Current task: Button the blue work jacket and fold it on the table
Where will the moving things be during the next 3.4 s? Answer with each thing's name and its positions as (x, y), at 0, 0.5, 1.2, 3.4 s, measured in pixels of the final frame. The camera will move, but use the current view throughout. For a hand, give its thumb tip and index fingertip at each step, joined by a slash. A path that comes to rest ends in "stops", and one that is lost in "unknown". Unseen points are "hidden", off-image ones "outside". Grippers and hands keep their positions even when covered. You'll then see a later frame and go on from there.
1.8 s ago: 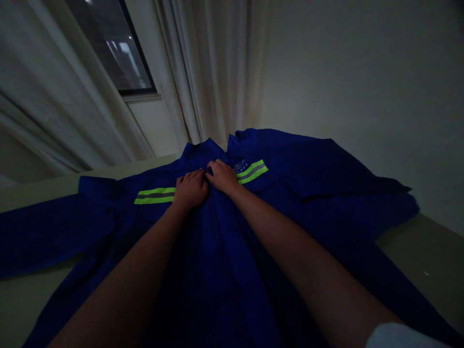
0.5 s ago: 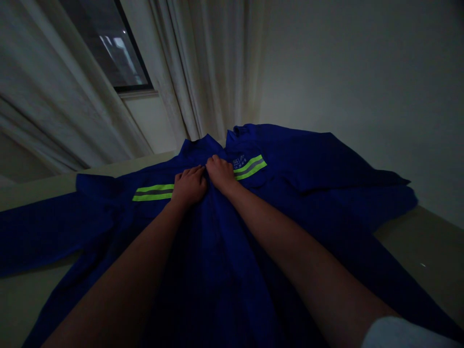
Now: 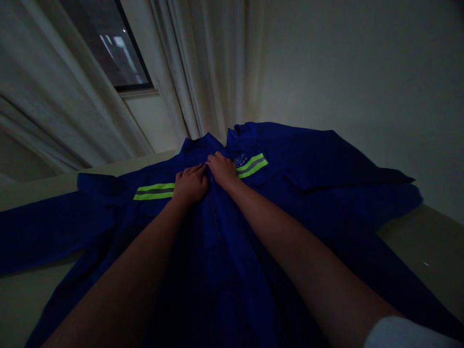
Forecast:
blue work jacket with reflective stripes: (217, 233) (216, 232) (216, 232) outside
left hand: (205, 175)/(206, 166) (205, 175)/(207, 166) (205, 175)/(207, 166) outside

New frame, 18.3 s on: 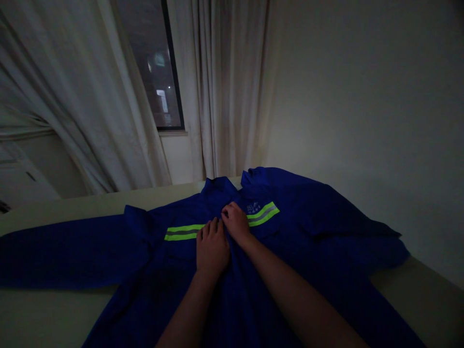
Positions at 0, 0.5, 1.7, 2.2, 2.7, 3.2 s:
blue work jacket with reflective stripes: (231, 280) (231, 281) (234, 284) (229, 272) (233, 266) (230, 274)
left hand: (223, 233)/(222, 221) (222, 234)/(222, 221) (221, 234)/(222, 221) (213, 202)/(211, 199) (208, 200)/(208, 197) (228, 225)/(227, 213)
right hand: (223, 213)/(221, 213) (225, 214)/(220, 213) (224, 220)/(217, 219) (226, 219)/(222, 213) (243, 207)/(240, 199) (240, 204)/(234, 204)

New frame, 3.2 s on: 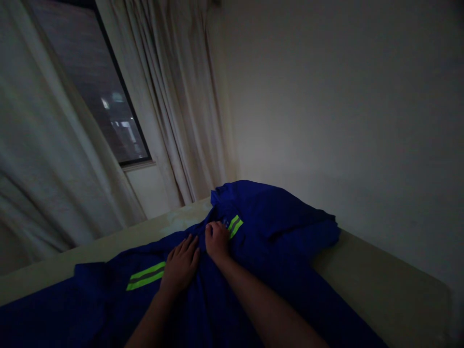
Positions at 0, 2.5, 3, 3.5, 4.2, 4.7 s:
left hand: (198, 251)/(199, 239) (116, 277)/(112, 269) unknown
right hand: (208, 227)/(203, 228) (246, 239)/(238, 232) (210, 280)/(210, 255) (210, 260)/(212, 238) (239, 214)/(243, 194) (243, 227)/(248, 214)

